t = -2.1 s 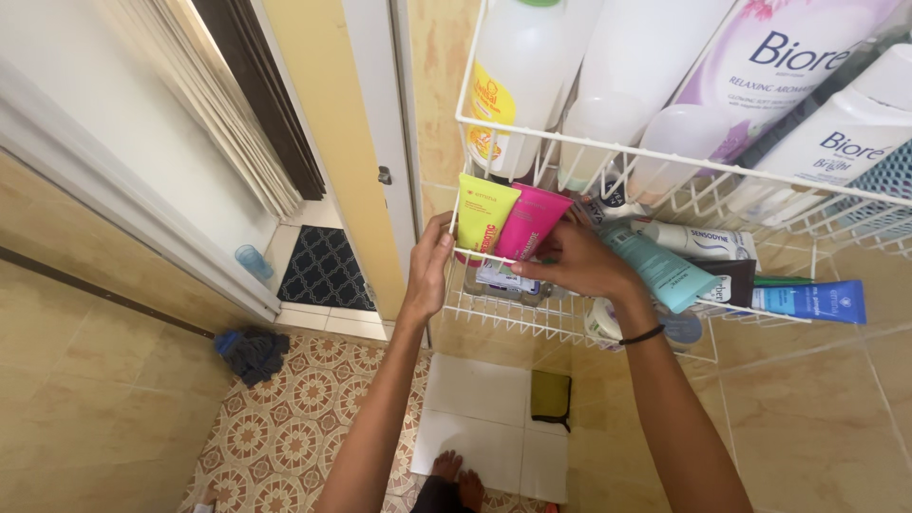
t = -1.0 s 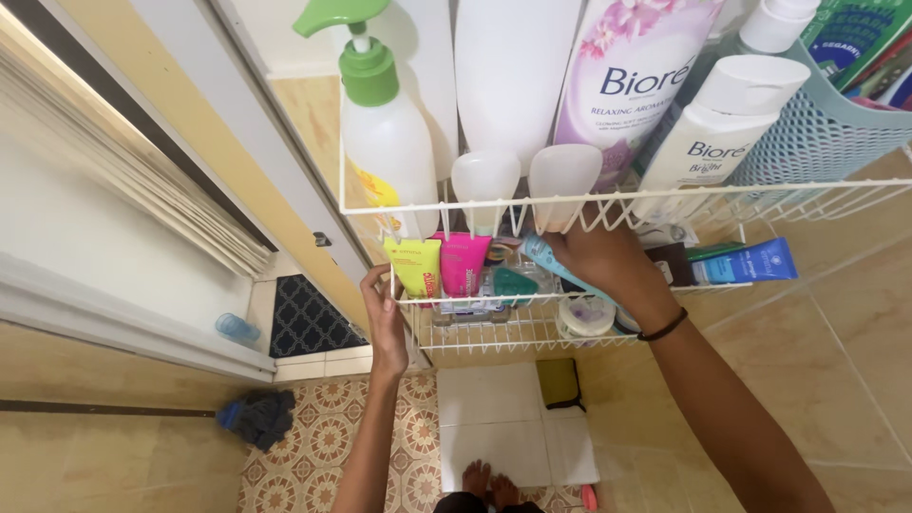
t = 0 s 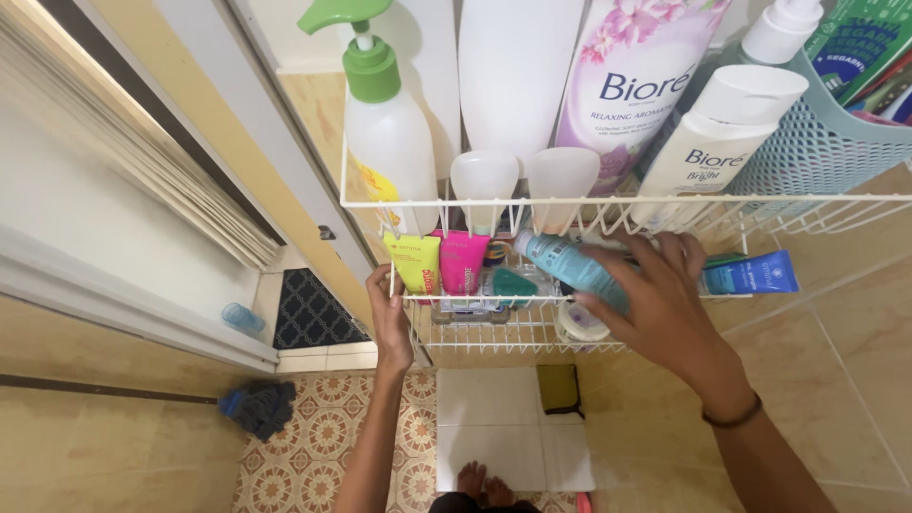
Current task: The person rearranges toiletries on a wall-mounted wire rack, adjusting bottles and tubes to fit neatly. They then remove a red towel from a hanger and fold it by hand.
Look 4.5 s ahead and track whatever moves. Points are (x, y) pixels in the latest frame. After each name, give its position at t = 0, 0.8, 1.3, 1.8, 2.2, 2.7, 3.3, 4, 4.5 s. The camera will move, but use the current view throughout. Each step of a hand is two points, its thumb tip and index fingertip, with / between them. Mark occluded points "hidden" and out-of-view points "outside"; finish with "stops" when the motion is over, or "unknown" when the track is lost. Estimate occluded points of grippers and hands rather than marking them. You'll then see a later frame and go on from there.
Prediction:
teal tube: (577, 268) (567, 254) (562, 248) (549, 233) stops
left hand: (395, 296)/(390, 264) (372, 324)/(363, 292) (360, 336)/(357, 305) (359, 304)/(359, 274) (355, 300)/(357, 272) (360, 304)/(365, 276) (366, 302)/(368, 271) (419, 352)/(397, 346) (527, 467)/(527, 448)
right hand: (579, 301)/(591, 253) (602, 255)/(607, 240) (586, 246)/(593, 219) (574, 231)/(582, 217) (572, 227)/(576, 201) (575, 223)/(574, 199) (568, 224)/(576, 195) (586, 400)/(588, 388) (555, 456)/(557, 454)

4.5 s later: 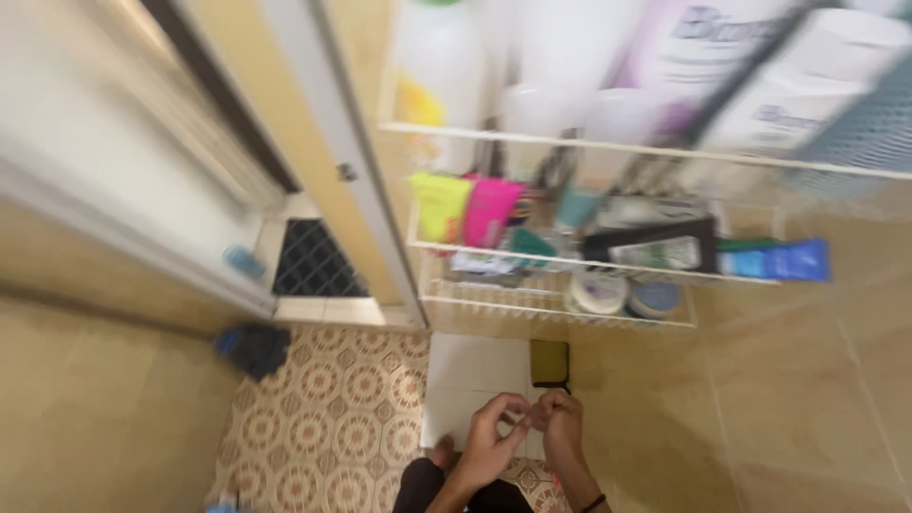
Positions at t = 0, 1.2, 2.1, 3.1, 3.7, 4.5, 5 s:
left hand: (525, 423)/(526, 405) outside outside outside outside outside outside
right hand: (549, 418)/(552, 415) (306, 460)/(306, 454) (290, 500)/(291, 493) outside outside outside outside

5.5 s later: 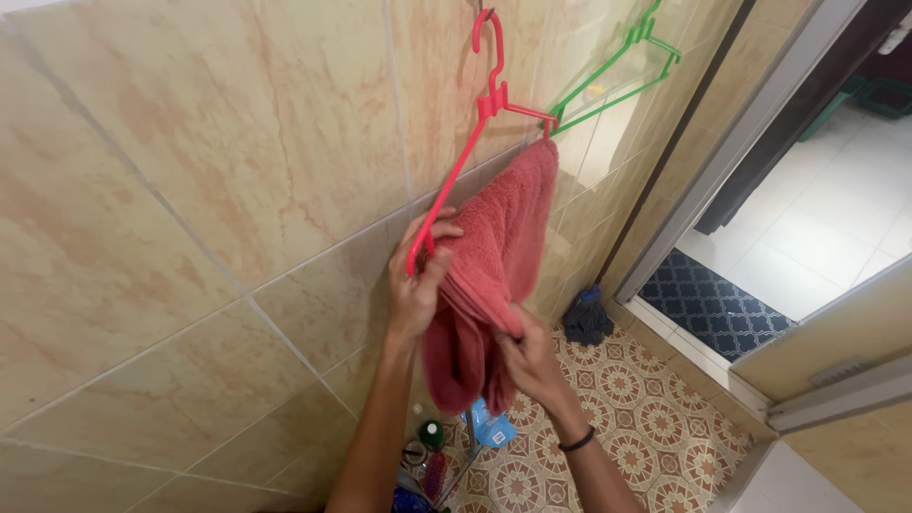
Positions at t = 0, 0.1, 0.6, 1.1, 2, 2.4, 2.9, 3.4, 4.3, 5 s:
red towel: (487, 271) (491, 278) (553, 213) (739, 232) (733, 442) (688, 475) outside outside outside outside
red plastic hanger: (487, 140) (486, 140) (495, 151) (522, 174) (510, 165) (477, 150) hidden hidden hidden hidden
left hand: (452, 248)/(450, 226) (440, 241)/(445, 216) (451, 252)/(456, 230) (449, 266)/(450, 240) (453, 264)/(455, 251) (510, 346)/(492, 331) outside (750, 503)/(765, 500) (678, 383)/(685, 383) (761, 447)/(758, 448)
right hand: (501, 328)/(492, 304) (527, 321)/(509, 296) (650, 142)/(635, 124) outside (861, 376)/(849, 366) (837, 472)/(818, 451) outside outside outside outside

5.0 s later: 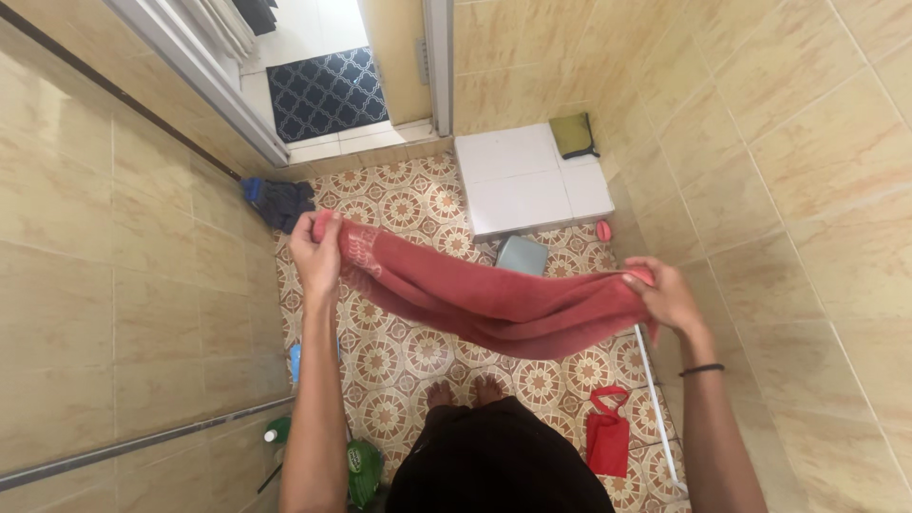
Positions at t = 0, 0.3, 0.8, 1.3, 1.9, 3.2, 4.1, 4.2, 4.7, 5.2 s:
red towel: (487, 301) (474, 296) (494, 302) (511, 312) (477, 298) (492, 356) (484, 160) (469, 238) (467, 271) (471, 181)
left hand: (333, 215)/(334, 216) (214, 235)/(209, 238) (363, 305)/(355, 299) (230, 298)/(233, 293) (372, 216)/(364, 201) (418, 357)/(419, 345) (445, 229)/(454, 215) (429, 299)/(435, 291) (401, 331)/(393, 319) (372, 190)/(363, 163)
right hand: (625, 275)/(628, 260) (729, 242)/(732, 239) (626, 267)/(628, 262) (787, 283)/(781, 280) (590, 254)/(587, 238) (608, 397)/(604, 392) (549, 267)/(541, 250) (561, 317)/(548, 313) (564, 315)/(556, 293) (601, 185)/(620, 159)

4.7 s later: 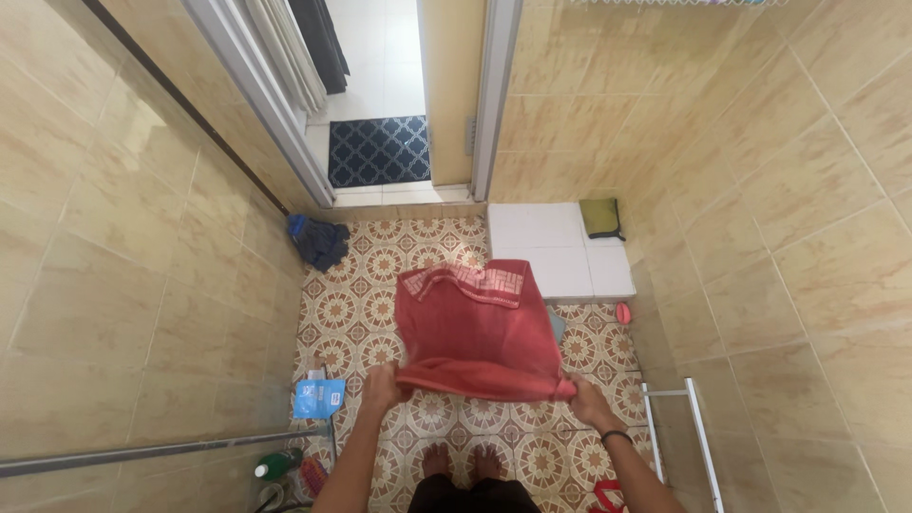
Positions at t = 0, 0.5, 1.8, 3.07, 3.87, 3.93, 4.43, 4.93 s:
red towel: (477, 335) (497, 253) (479, 244) (521, 290) (526, 359) (534, 355) (556, 317) (541, 305)
left hand: (404, 384)/(397, 371) (406, 247)/(403, 223) (417, 288)/(434, 270) (449, 372)/(468, 353) (420, 312)/(424, 310) (419, 296)/(423, 294) (429, 257)/(433, 250) (450, 271)/(450, 266)
right hand: (566, 394)/(561, 371) (616, 275)/(636, 255) (575, 314)/(563, 278) (565, 413)/(554, 398) (666, 393)/(671, 398) (684, 381)/(693, 388) (740, 353)/(741, 353) (654, 338)/(656, 346)

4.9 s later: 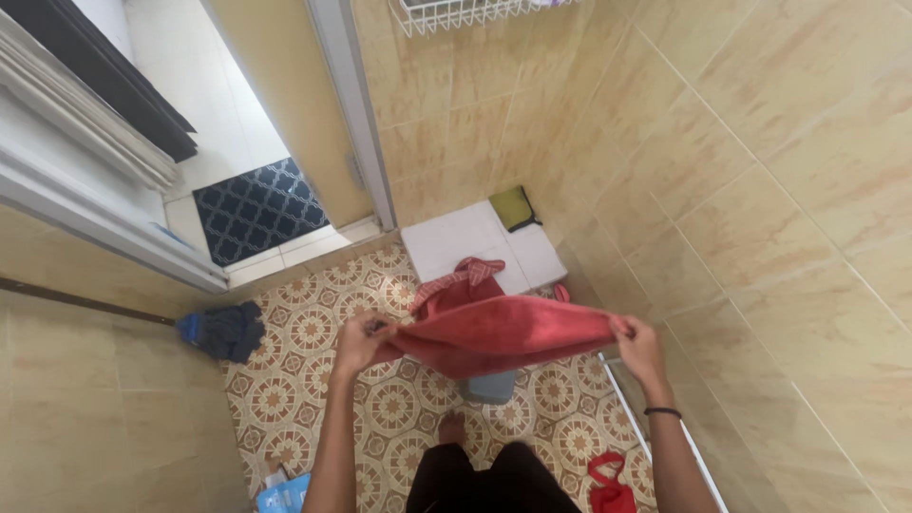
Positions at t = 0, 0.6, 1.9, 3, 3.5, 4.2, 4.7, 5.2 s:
red towel: (496, 326) (473, 273) (451, 335) (446, 308) (446, 279) (437, 296) (487, 283) (484, 263)
left hand: (392, 327)/(390, 322) (419, 291)/(417, 283) (306, 296)/(316, 290) (376, 314)/(375, 307) (332, 309)/(312, 302) (331, 310)/(326, 321) (307, 278)/(299, 257) (274, 244)/(257, 237)
right hand: (612, 319)/(616, 324) (563, 262)/(545, 255) (581, 314)/(570, 293) (519, 294)/(517, 281) (587, 244)/(566, 245) (559, 253)/(556, 243) (676, 225)/(673, 205) (677, 213)/(663, 206)

